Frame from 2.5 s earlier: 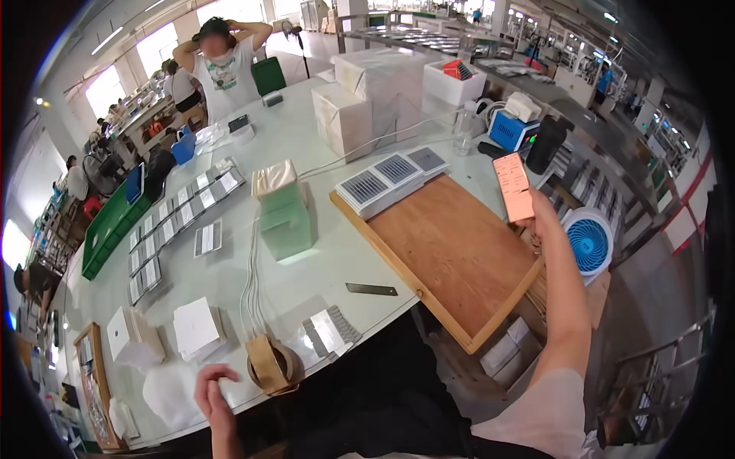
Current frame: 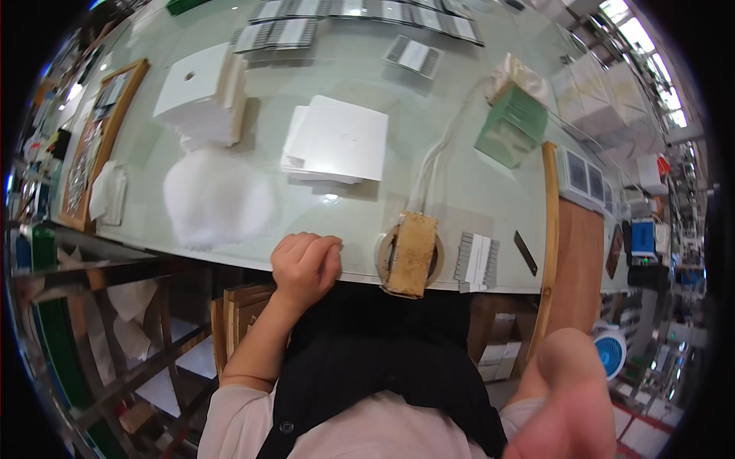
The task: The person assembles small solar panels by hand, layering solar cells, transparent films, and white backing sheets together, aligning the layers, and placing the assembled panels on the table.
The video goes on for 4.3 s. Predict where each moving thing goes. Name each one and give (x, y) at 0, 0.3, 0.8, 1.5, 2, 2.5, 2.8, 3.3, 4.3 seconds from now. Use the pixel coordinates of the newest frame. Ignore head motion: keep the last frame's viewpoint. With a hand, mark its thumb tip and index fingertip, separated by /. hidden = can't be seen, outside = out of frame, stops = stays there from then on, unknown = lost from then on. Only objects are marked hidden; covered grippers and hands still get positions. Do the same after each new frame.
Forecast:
left hand: (331, 245)/(335, 243) (325, 244)/(329, 243) (317, 235)/(323, 233) (315, 230)/(320, 231) (316, 230)/(321, 229) (315, 231)/(320, 230) (319, 232)/(323, 230) stops
right hand: outside (528, 290)/(552, 266) (524, 162)/(543, 146) (480, 287)/(485, 244) (484, 290)/(494, 248) (484, 278)/(498, 235) (485, 278)/(499, 229) (508, 243)/(509, 218) (529, 263)/(529, 240)

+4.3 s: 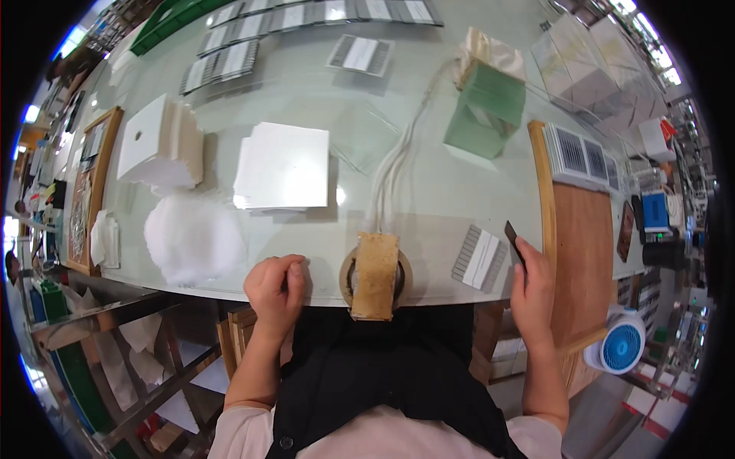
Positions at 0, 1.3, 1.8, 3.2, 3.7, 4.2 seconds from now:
dark metal blade: (514, 243) hidden hidden (532, 196) stops
bunch of gray solar cells: (235, 61) (241, 61) (246, 67) (499, 236) (483, 252) (484, 251)
left hand: (290, 262)/(296, 261) (313, 272)/(313, 267) (316, 274)/(315, 269) (305, 271)/(309, 268) (299, 262)/(303, 260) (311, 265)/(310, 265)
right hand: (523, 265)/(522, 240) (241, 89)/(233, 41) (249, 95)/(235, 52) (519, 255)/(512, 233) (481, 280)/(492, 253) (481, 240)/(484, 204)

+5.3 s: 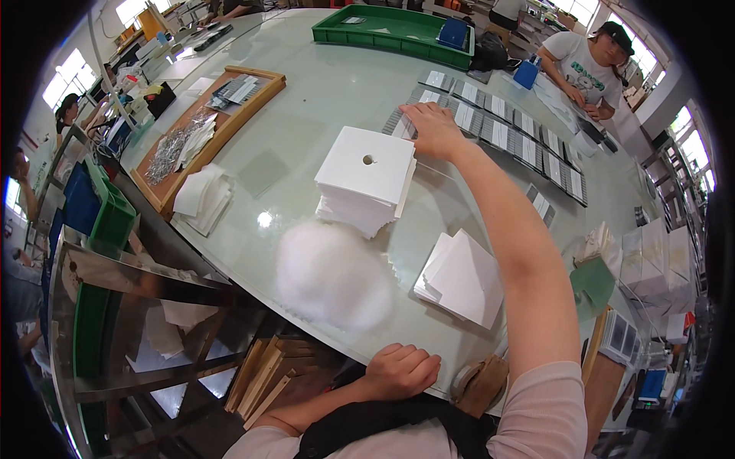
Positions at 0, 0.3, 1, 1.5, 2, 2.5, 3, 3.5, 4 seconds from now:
bunch of gray solar cells: (404, 124) (403, 126) (455, 171) (462, 169) (570, 358) (547, 387) stops
left hand: (431, 364)/(434, 361) (430, 364)/(433, 362) (427, 364)/(432, 363) (425, 360)/(429, 360) (422, 357)/(426, 357) (424, 352)/(426, 352) (425, 351)/(426, 351) (425, 354)/(428, 353) (405, 342)/(407, 336)
right hand: (404, 144)/(404, 107) (404, 143)/(403, 110) (456, 196)/(451, 156) (468, 178)/(460, 158) (568, 367)/(573, 344) (536, 406)/(552, 381) (570, 377)/(587, 357) (601, 304)/(600, 302) (627, 334)/(621, 330)

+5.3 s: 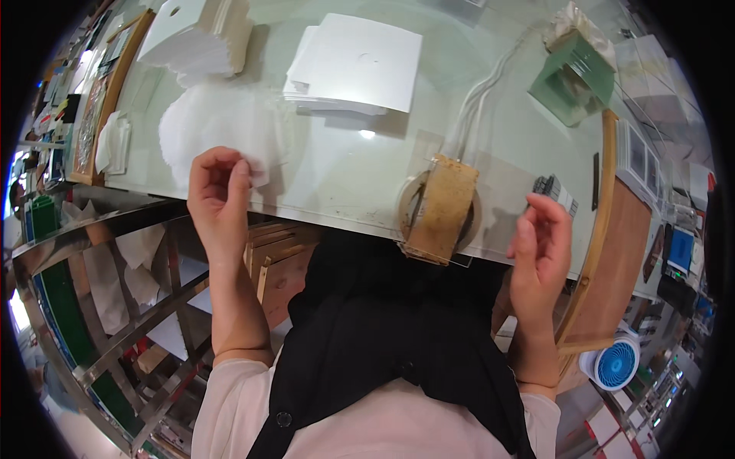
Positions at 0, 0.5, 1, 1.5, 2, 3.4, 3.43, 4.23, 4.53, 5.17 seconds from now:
translucent film sheet: (239, 147) (273, 162) (295, 257) (461, 275) (450, 216) (448, 218) (451, 217) (438, 218) (443, 222) (492, 241)
gray solar cell with white strip: hidden hidden hidden hidden hidden (559, 215) (559, 215) (563, 219) (502, 234) (447, 216)
left hand: (244, 162)/(236, 151) (279, 169)/(279, 155) (265, 243)/(272, 257) (408, 306)/(419, 300) (398, 246)/(414, 240) (396, 245)/(406, 234) (397, 245)/(407, 233) (378, 246)/(376, 221) (387, 237)/(382, 222) (403, 246)/(393, 233)
right hand: (522, 223)/(529, 197) (497, 238)/(495, 225) (492, 271)/(484, 236) (488, 262)/(475, 233) (489, 196)/(487, 171) (475, 261)/(487, 237) (470, 270)/(482, 245) (550, 249)/(584, 197) (487, 271)/(531, 190) (491, 197)/(495, 173)

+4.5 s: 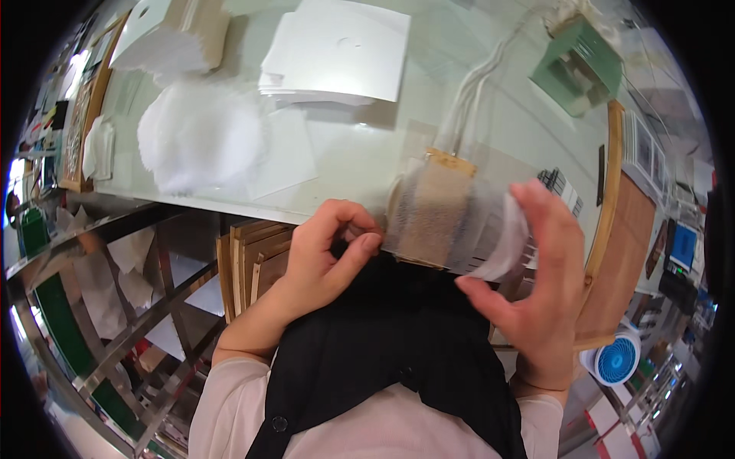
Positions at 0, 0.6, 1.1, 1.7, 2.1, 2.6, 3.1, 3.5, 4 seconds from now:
translucent film sheet: (431, 220) (485, 241) (489, 244) (489, 243) (489, 243) (491, 243) (489, 244) (490, 242) (484, 246)
gray solar cell with white strip: (496, 238) (435, 215) stops
left hand: (370, 238)/(364, 223) (388, 248)/(377, 234) (394, 244)/(376, 226) (392, 240)/(375, 222) (387, 240)/(373, 219) (392, 246)/(375, 220) (393, 246)/(376, 222) (395, 247)/(377, 221) (370, 252)/(358, 236)
right hand: (480, 275)/(530, 188) (484, 192)/(487, 165) (493, 192)/(488, 168) (495, 191)/(490, 168) (495, 190)/(487, 169) (492, 191)/(488, 172) (493, 192)/(488, 171) (493, 190)/(487, 172) (515, 127)/(504, 97)

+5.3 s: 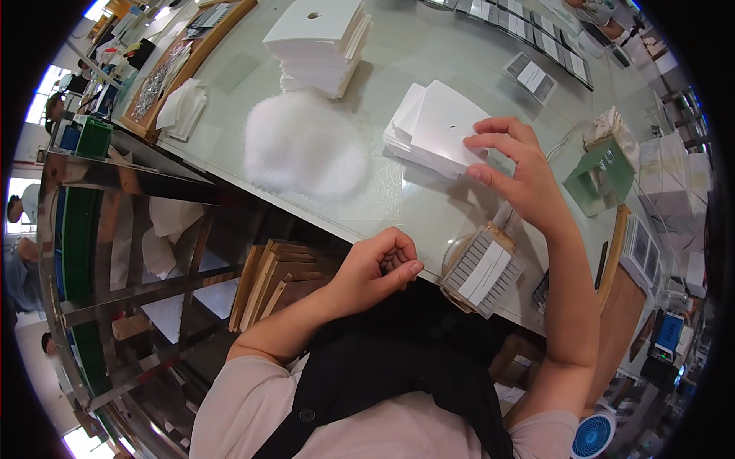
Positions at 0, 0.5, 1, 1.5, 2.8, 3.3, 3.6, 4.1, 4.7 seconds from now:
white backing sheet with hole: (452, 126) (452, 131) (454, 133) (538, 135) (526, 334) (522, 328) (528, 329) (508, 364) (475, 353)
left hand: (417, 268)/(411, 262) (426, 246)/(417, 241) (424, 233)/(420, 224) (461, 214)/(456, 157) (441, 285)/(432, 265) (440, 291)/(431, 270) (440, 293)/(431, 266) (459, 371)/(473, 352) (426, 339)/(439, 330)
right hand: (477, 175)/(478, 148) (467, 174)/(470, 143) (467, 158)/(471, 144) (562, 184)/(565, 162) (528, 269)/(522, 273) (523, 266)/(525, 277) (532, 264)/(531, 276) (578, 363)/(552, 338) (521, 344)/(527, 343)

